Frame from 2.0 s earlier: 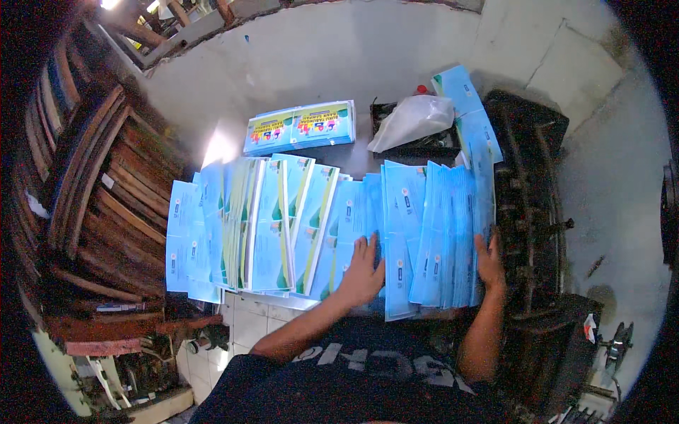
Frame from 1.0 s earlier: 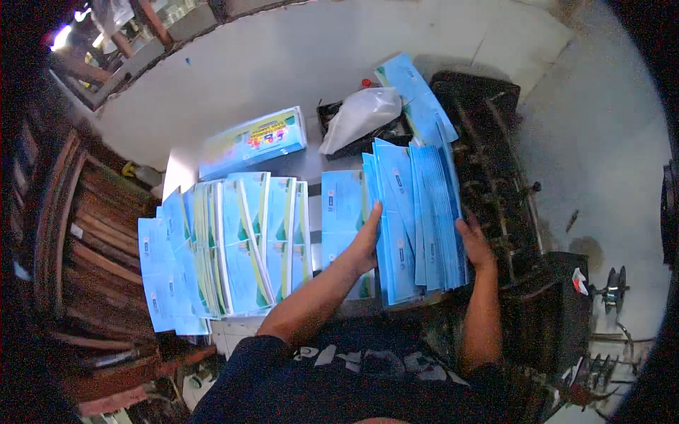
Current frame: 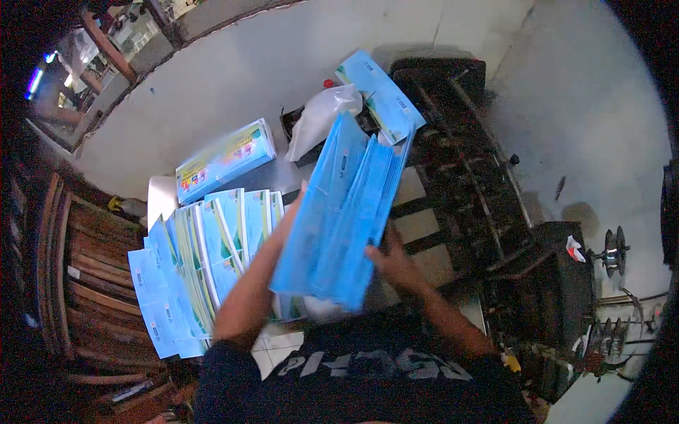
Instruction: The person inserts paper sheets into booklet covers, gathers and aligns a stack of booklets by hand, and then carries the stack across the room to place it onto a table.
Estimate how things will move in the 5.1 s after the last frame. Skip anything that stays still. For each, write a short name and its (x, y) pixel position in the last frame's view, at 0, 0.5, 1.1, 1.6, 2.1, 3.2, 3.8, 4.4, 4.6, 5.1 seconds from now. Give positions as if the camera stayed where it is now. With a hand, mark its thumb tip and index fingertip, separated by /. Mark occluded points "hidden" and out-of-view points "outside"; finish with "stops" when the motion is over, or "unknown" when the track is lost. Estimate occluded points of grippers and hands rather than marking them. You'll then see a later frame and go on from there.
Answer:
thick stack of blue booklets: (342, 217) (354, 277) (355, 291) (358, 300) (356, 296) (357, 265) (364, 267) (362, 260) (359, 268) (360, 257)
blue illustrated booklet: hidden hidden (358, 232) (374, 234) (376, 233) (304, 133) hidden hidden hidden hidden
left hand: (335, 199)/(330, 180) (338, 276)/(348, 242) (249, 239)/(272, 243) (278, 236)/(291, 226) (292, 248)/(305, 236) (299, 232)/(315, 229) (272, 198)/(307, 220) (251, 224)/(281, 204) (252, 237)/(281, 226) (251, 231)/(277, 221)
right hand: (362, 249)/(377, 216) (452, 218)/(443, 211) (450, 256)/(432, 251) (488, 225)/(467, 208) (404, 216)/(405, 194) (449, 183)/(420, 158) (445, 185)/(433, 196) (463, 222)/(432, 200) (460, 242)/(440, 226) (446, 235)/(436, 225)

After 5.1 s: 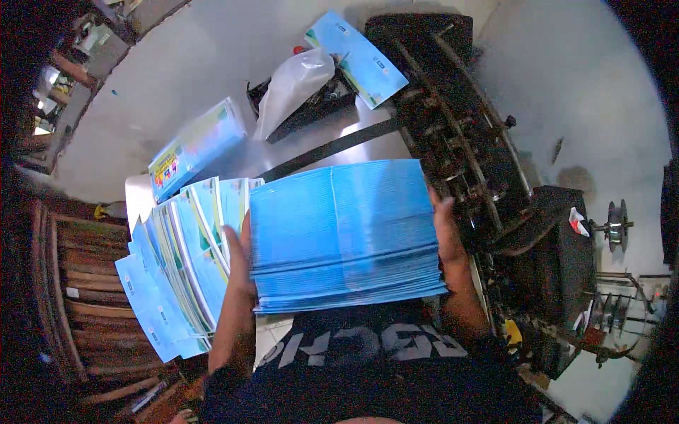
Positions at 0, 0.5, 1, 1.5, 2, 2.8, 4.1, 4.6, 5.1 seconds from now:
thick stack of blue booklets: (344, 235) (346, 239) (347, 233) (348, 235) (339, 236) (348, 258) (348, 248) (357, 261) (355, 257)
left hand: (223, 225)/(252, 206) (225, 241)/(261, 224) (247, 209)/(279, 208) (244, 204)/(273, 200) (242, 210)/(271, 203) (239, 275)/(257, 260) (320, 233)/(292, 205) (326, 264)/(299, 229) (327, 263)/(297, 222)
right hand: (437, 203)/(425, 192) (436, 204)/(421, 200) (304, 312)/(286, 261) (488, 280)/(465, 229) (448, 167)/(435, 147) (435, 227)/(428, 223) (384, 257)/(408, 201) (381, 235)/(384, 190) (381, 237)/(386, 189)

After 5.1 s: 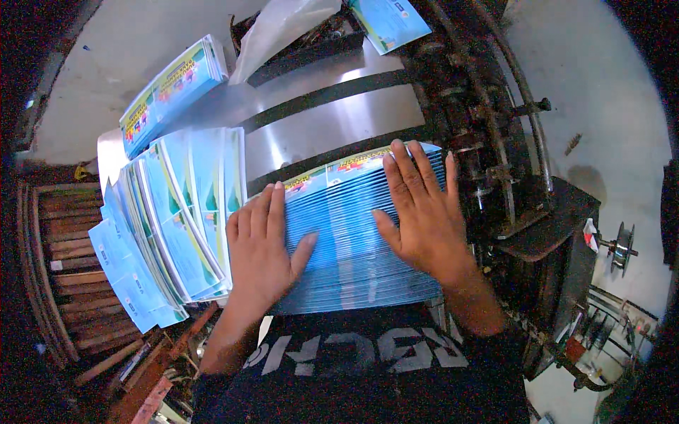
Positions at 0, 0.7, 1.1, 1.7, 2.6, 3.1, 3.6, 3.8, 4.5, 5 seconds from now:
blue illustrated booklet: hidden (347, 176) (291, 161) (293, 31) (331, 113) stops
blue illustrated booklet: hidden hidden hidden hidden hidden hidden hidden (317, 192) (335, 128) (335, 128)
left hand: (311, 237)/(277, 186) (272, 200)/(278, 205) (256, 186)/(273, 184) (266, 203)/(285, 198) (255, 206)/(264, 186) (256, 205)/(263, 181) (221, 186)/(270, 190) (215, 184)/(258, 187) (247, 201)/(267, 193) (244, 190)/(261, 185)
right hand: (379, 214)/(392, 155) (377, 198)/(380, 177) (402, 68)/(401, 58) (405, 51)/(395, 40) (414, 172)/(415, 131) (391, 211)/(392, 188) (388, 205)/(396, 197) (438, 152)/(435, 141) (413, 155)/(406, 135) (401, 235)/(400, 230)

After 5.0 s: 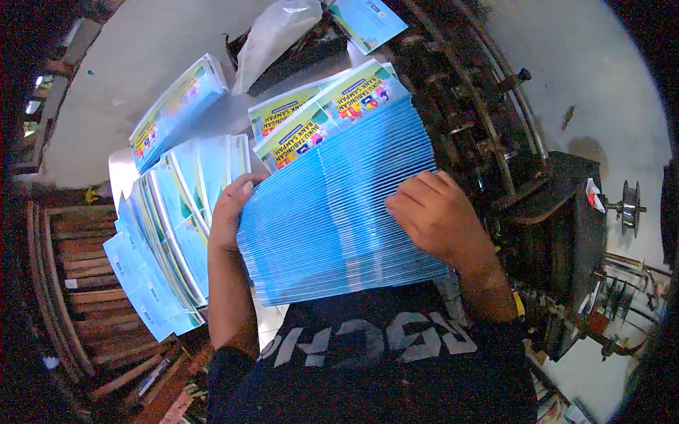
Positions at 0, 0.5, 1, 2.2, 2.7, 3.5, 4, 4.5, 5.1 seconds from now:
blue illustrated booklet: hidden hidden (330, 96) (316, 99) (316, 99) hidden hidden hidden hidden
blue illustrated booklet: hidden hidden hidden (333, 198) (290, 81) (324, 105) stops
left hand: (251, 185)/(267, 182) (247, 177)/(265, 173) (260, 197)/(270, 186) (261, 196)/(272, 184) (268, 205)/(278, 191) (267, 209)/(273, 183) (267, 211)/(272, 183) (268, 210)/(273, 183) (262, 198)/(268, 177)
right hand: (401, 212)/(399, 206) (394, 206)/(397, 198) (413, 91)/(399, 77) (389, 180)/(389, 172) (390, 48)/(377, 39) (393, 170)/(392, 162) (392, 177)/(391, 168) (393, 179)/(386, 165) (398, 213)/(398, 207)

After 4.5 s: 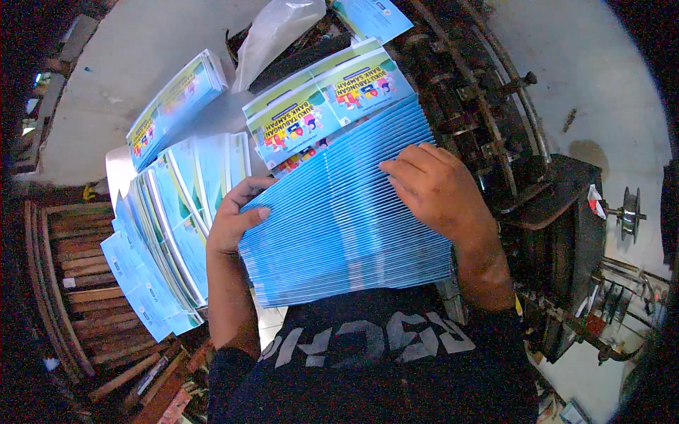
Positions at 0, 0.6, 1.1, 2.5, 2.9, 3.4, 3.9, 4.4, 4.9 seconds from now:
thick stack of blue booklets: (342, 214) (340, 209) (340, 207) (343, 210) (342, 210) (339, 212) (341, 214) (347, 213) (347, 238)
blue illustrated booklet: hidden hidden (331, 220) (317, 97) (317, 97) (317, 97) hidden hidden hidden
blue illustrated booklet: hidden hidden hidden hidden hidden (331, 224) (310, 102) (307, 94) (307, 94)
left hand: (268, 213)/(274, 184) (262, 200)/(269, 177) (258, 192)/(266, 170) (261, 197)/(269, 174) (261, 195)/(268, 172) (261, 196)/(268, 173) (263, 200)/(272, 178) (268, 209)/(275, 186) (208, 256)/(237, 210)
right hand: (397, 182)/(391, 168) (401, 217)/(402, 210) (396, 210)/(399, 204) (397, 218)/(400, 216) (394, 211)/(402, 206) (392, 215)/(399, 210) (353, 87)/(347, 77) (401, 102)/(395, 80) (482, 222)/(443, 162)

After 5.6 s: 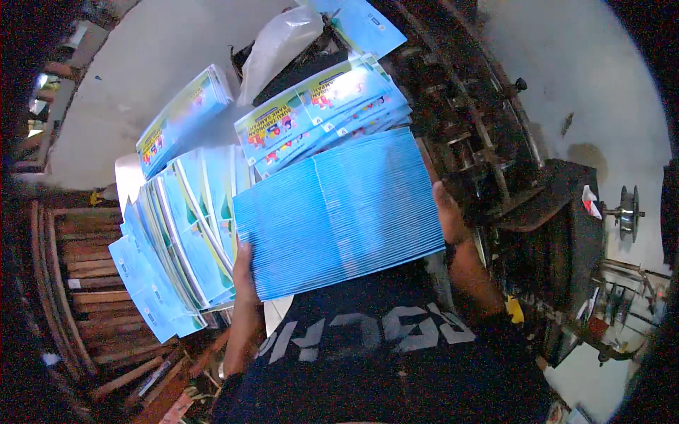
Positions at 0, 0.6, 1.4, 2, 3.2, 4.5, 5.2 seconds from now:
left hand: (244, 239)/(251, 223) (246, 232)/(244, 216) (256, 227)/(250, 205) (256, 226)/(250, 201) (258, 231)/(251, 205) (254, 221)/(251, 198) (254, 220)/(251, 198)
right hand: (436, 180)/(418, 157) (419, 175)/(419, 157) (403, 243)/(394, 232) (385, 265)/(388, 253) (405, 276)/(398, 250) (393, 259)/(393, 251) (395, 261)/(393, 258)

